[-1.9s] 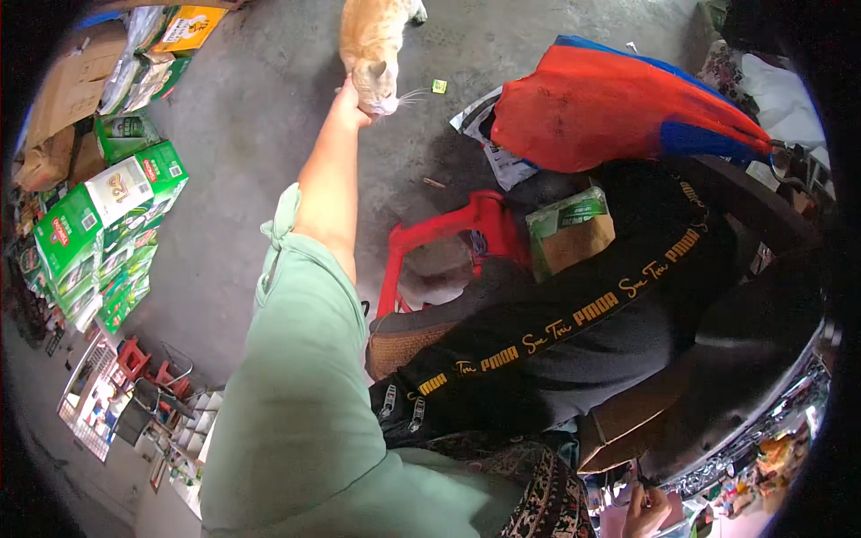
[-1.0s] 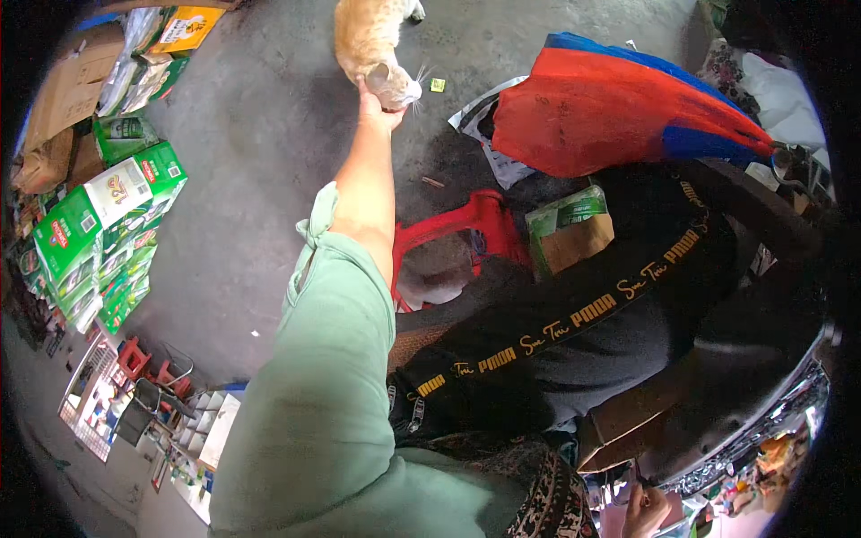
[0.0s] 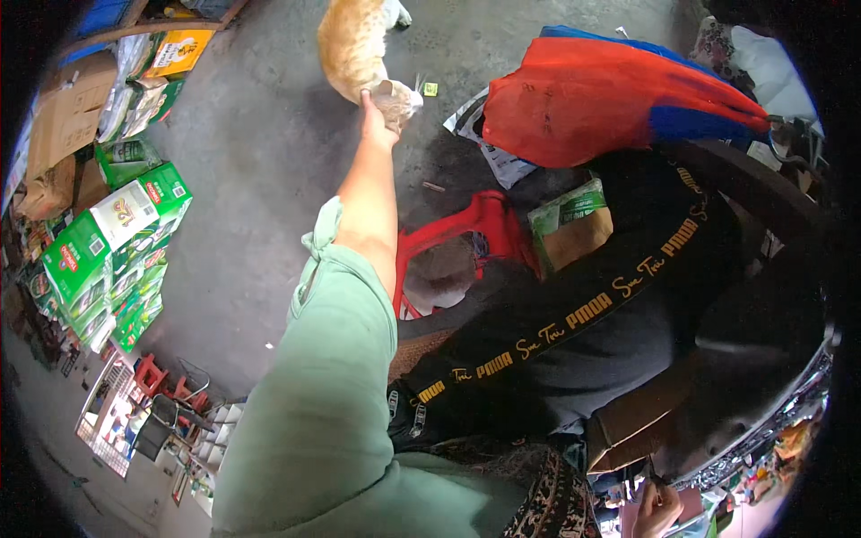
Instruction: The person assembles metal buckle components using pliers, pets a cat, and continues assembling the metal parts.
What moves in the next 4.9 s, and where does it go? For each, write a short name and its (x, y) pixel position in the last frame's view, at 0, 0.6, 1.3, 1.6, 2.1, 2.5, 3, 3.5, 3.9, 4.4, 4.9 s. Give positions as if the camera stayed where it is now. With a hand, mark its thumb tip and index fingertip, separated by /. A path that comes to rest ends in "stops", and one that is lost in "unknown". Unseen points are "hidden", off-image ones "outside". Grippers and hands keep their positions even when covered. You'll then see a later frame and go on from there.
yellow-handled needle-nose pliers: (654, 484) (655, 485) (655, 492) (655, 493) (655, 487) (658, 488) (633, 484) (608, 481) (615, 492) (618, 493) (617, 479)
left hand: (364, 87)/(381, 96) (379, 98)/(387, 106) (403, 95)/(393, 115) (389, 105)/(397, 121) (405, 114)/(400, 117) (411, 159)/(407, 158) (437, 224)/(434, 212) (497, 126)/(499, 137) (470, 77)/(468, 82) (492, 100)/(491, 102) (411, 118)/(414, 128)
right hand: (652, 479)/(654, 484) (653, 482)/(654, 487) (651, 482)/(654, 488) (651, 484)/(654, 490) (651, 484)/(654, 489) (652, 484)/(653, 500) (626, 485)/(640, 479) (600, 484)/(612, 481) (611, 490)/(620, 489) (614, 491)/(625, 488) (607, 484)/(620, 483)

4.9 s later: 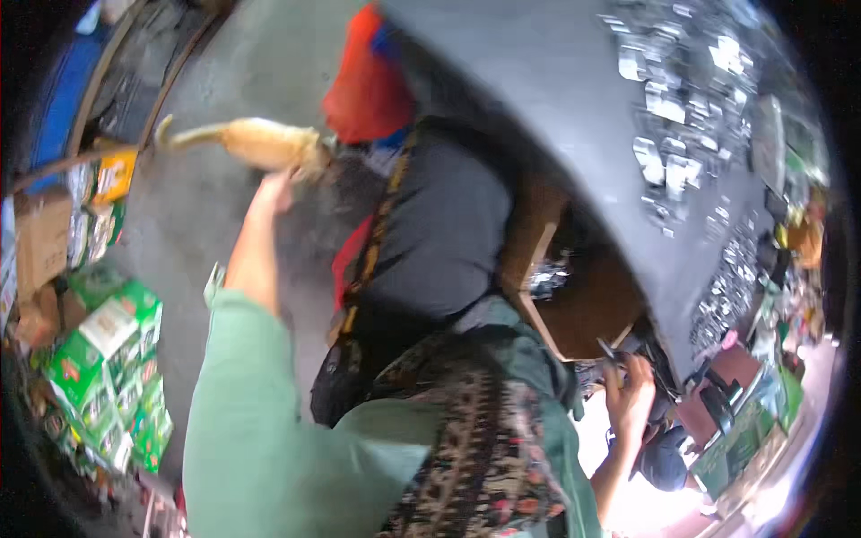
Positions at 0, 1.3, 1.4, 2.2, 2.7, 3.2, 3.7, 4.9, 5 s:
yellow-handled needle-nose pliers: (615, 359) (706, 275) (711, 269) (716, 259) (692, 286) (703, 306) (681, 329) (653, 342) (689, 310)
metal snap hook: hidden hidden hidden hidden (673, 329) (680, 307) (661, 310) (625, 340) (613, 325)
rectangular metal buckle ring: hidden hidden hidden hidden hidden hidden (667, 319) (639, 351) (625, 328)
left hand: (289, 168)/(295, 175) (601, 194)/(622, 163) (636, 212)/(653, 189) (741, 230)/(741, 219) (677, 343)/(676, 331) (676, 315)/(675, 304) (667, 320)/(662, 319) (630, 344)/(629, 341) (619, 335)/(620, 322)
right hand: (607, 369)/(622, 361) (707, 265)/(710, 273) (708, 273)/(715, 274) (714, 268)/(722, 268) (698, 293)/(701, 286) (694, 305)/(694, 307) (667, 330)/(670, 326) (649, 357)/(655, 341) (682, 318)/(695, 308)

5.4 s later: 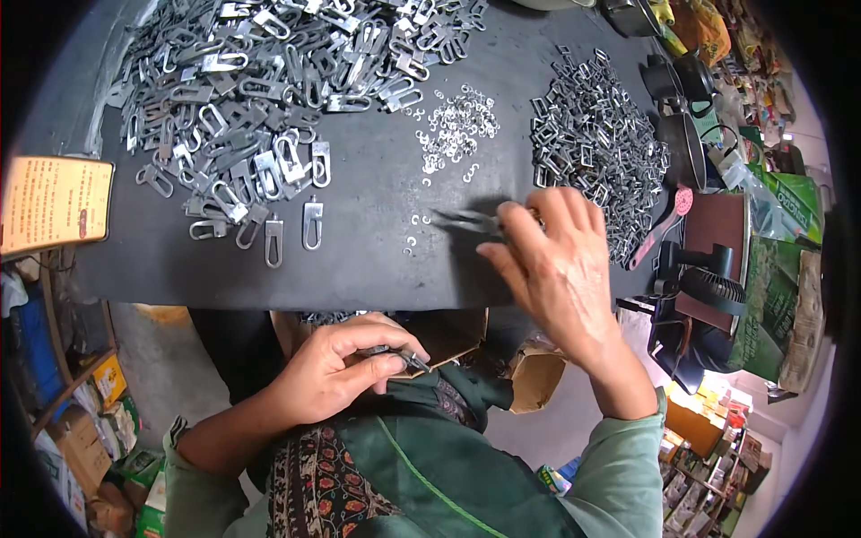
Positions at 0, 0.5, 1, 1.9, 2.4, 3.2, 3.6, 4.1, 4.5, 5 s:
yellow-handled needle-nose pliers: (491, 225) (488, 213) (474, 206) (478, 207) (472, 239) (466, 341) (471, 340) (470, 353) (570, 239) (607, 197)
metal snap hook: hidden hidden hidden hidden hidden hidden hidden hidden (344, 337) (388, 349)
rectangular metal buckle ring: (416, 362) (414, 373) (414, 362) (421, 367) (403, 345) (413, 360) (418, 356) (416, 362) hidden hidden
small metal C-clip: (425, 219) (425, 219) (425, 219) (432, 222) (421, 247) (408, 360) (414, 353) (413, 361) hidden hidden
left hand: (397, 356)/(419, 353) (401, 379)/(409, 369) (402, 371)/(407, 357) (409, 378)/(414, 364) (390, 357)/(395, 342) (405, 366)/(414, 352) (405, 365)/(422, 348) (400, 365)/(412, 355) (344, 327)/(361, 317) (383, 349)/(398, 345)
right hand: (493, 250)/(514, 228) (501, 236)/(511, 207) (494, 223)/(492, 191) (503, 220)/(490, 187) (496, 253)/(506, 222) (475, 356)/(488, 315) (492, 352)/(494, 306) (479, 366)/(493, 338) (573, 250)/(582, 234) (596, 198)/(617, 213)

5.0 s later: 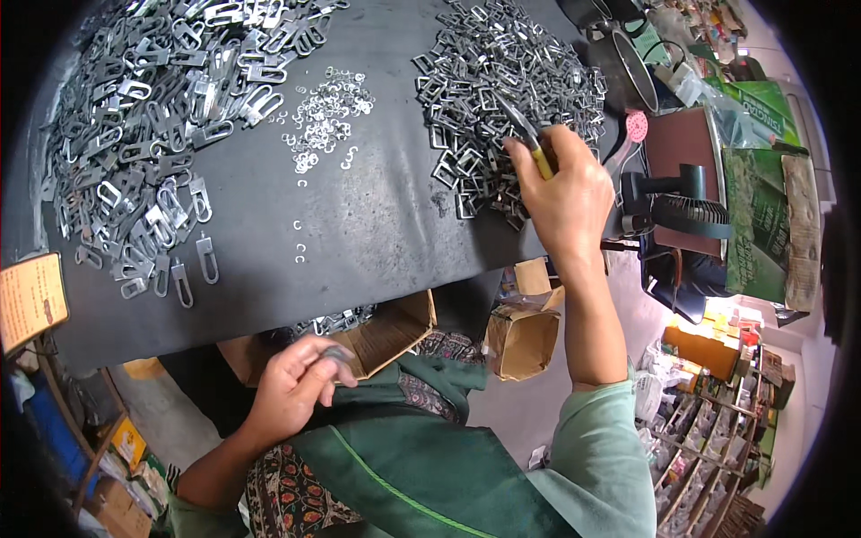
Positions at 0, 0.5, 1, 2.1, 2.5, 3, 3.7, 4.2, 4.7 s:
yellow-handled needle-nose pliers: (530, 140) (526, 168) (408, 296) (362, 298) (369, 337) (384, 316) (343, 220) (350, 225) (358, 305)
metal snap hook: (334, 355) (351, 326) (348, 324) (327, 333) (333, 348) (354, 354) (322, 379) (300, 357) (295, 353)
rectangular metal buckle ring: hidden hidden (368, 304) (342, 323) (355, 332) (371, 344) (344, 375) (321, 349) (316, 347)
small metal C-clip: (300, 258) (300, 258) (300, 258) (300, 258) (300, 258) (300, 258) (299, 261) (300, 262) (306, 349)
left hand: (327, 356)/(344, 348) (343, 337)/(365, 328) (332, 326)/(361, 328) (319, 339)/(335, 340) (330, 346)/(343, 343) (342, 356)/(343, 343) (332, 391)/(347, 376) (310, 367)/(322, 349) (301, 355)/(321, 337)
right hand: (516, 144)/(546, 155) (499, 170)/(503, 168) (382, 315)/(384, 304) (346, 327)/(363, 337) (367, 342)/(373, 329) (370, 350)/(376, 360) (370, 222)/(349, 192) (376, 234)/(358, 206) (390, 318)/(365, 264)

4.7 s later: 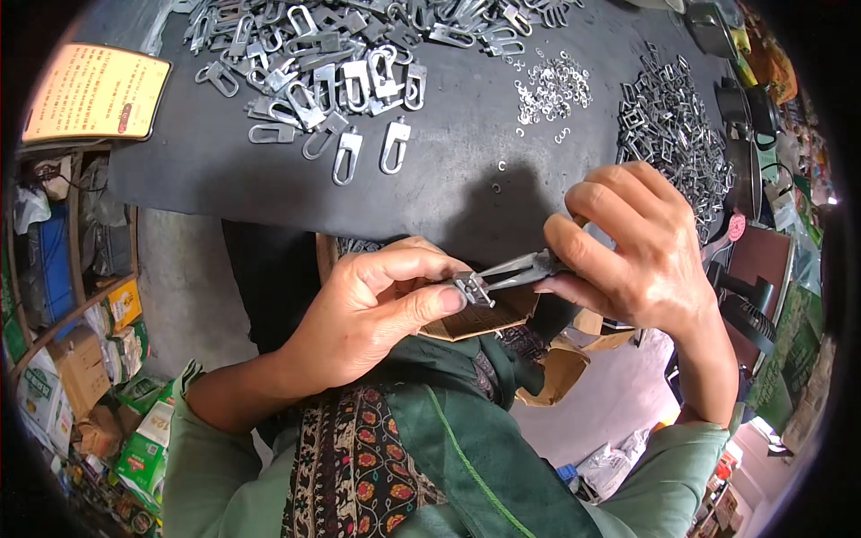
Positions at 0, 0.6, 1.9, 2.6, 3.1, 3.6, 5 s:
yellow-handled needle-nose pliers: (535, 266) (536, 294) (600, 209) (576, 259) (523, 300) (546, 211) (540, 272)
metal snap hook: (394, 147) (394, 147) (368, 114) (469, 273) (472, 298) (453, 300) (445, 276)
rectangular metal buckle ring: hidden hidden hidden hidden (498, 303) (481, 295) (477, 282)
small metal C-clip: (496, 188) (496, 188) (496, 188) (496, 188) (496, 188) (496, 188) (473, 280)
left hand: (458, 291)/(477, 282) (464, 306)/(472, 299) (338, 139)/(362, 107) (451, 279)/(474, 279) (474, 304)/(480, 293) (449, 315)/(472, 296) (461, 288)/(476, 277)
right hand: (553, 292)/(569, 233) (543, 312)/(566, 279) (609, 225)/(615, 218) (563, 264)/(576, 251) (519, 311)/(527, 296) (548, 254)/(576, 213) (551, 299)/(572, 245)

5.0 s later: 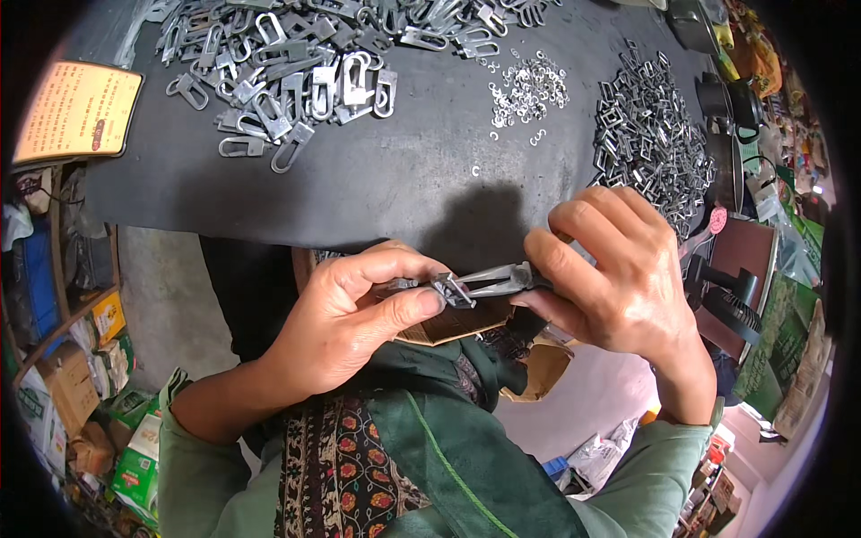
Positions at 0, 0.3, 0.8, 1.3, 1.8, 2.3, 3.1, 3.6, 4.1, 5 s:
yellow-handled needle-nose pliers: (517, 277) (522, 298) (624, 217) (620, 187) (593, 189) (564, 236) (546, 301) (493, 332) (527, 177) (514, 265)
metal snap hook: hidden hidden (381, 301) (428, 319) (432, 327) (463, 318) (495, 305) (456, 328) (427, 313) (415, 276)
rectangular metal buckle ring: hidden hidden hidden hidden hidden hidden (518, 307) (485, 316) (448, 324) (445, 278)
small metal C-clip: (475, 171) (475, 171) (475, 171) (475, 171) (475, 171) (475, 171) (475, 171) (475, 171) (475, 171) (442, 277)
left hand: (436, 296)/(451, 284) (442, 306)/(453, 298) (376, 305)/(395, 281) (426, 323)/(437, 321) (433, 335)/(445, 328) (456, 320)/(467, 321) (496, 307)/(501, 309) (456, 328)/(470, 330) (425, 315)/(443, 303) (428, 285)/(440, 279)
right hand: (529, 304)/(548, 249) (529, 315)/(555, 285) (622, 231)/(633, 214) (619, 197)/(629, 186) (598, 202)/(615, 200) (577, 250)/(589, 236) (521, 318)/(531, 304) (490, 340)/(510, 317) (539, 205)/(547, 163) (515, 288)/(534, 242)

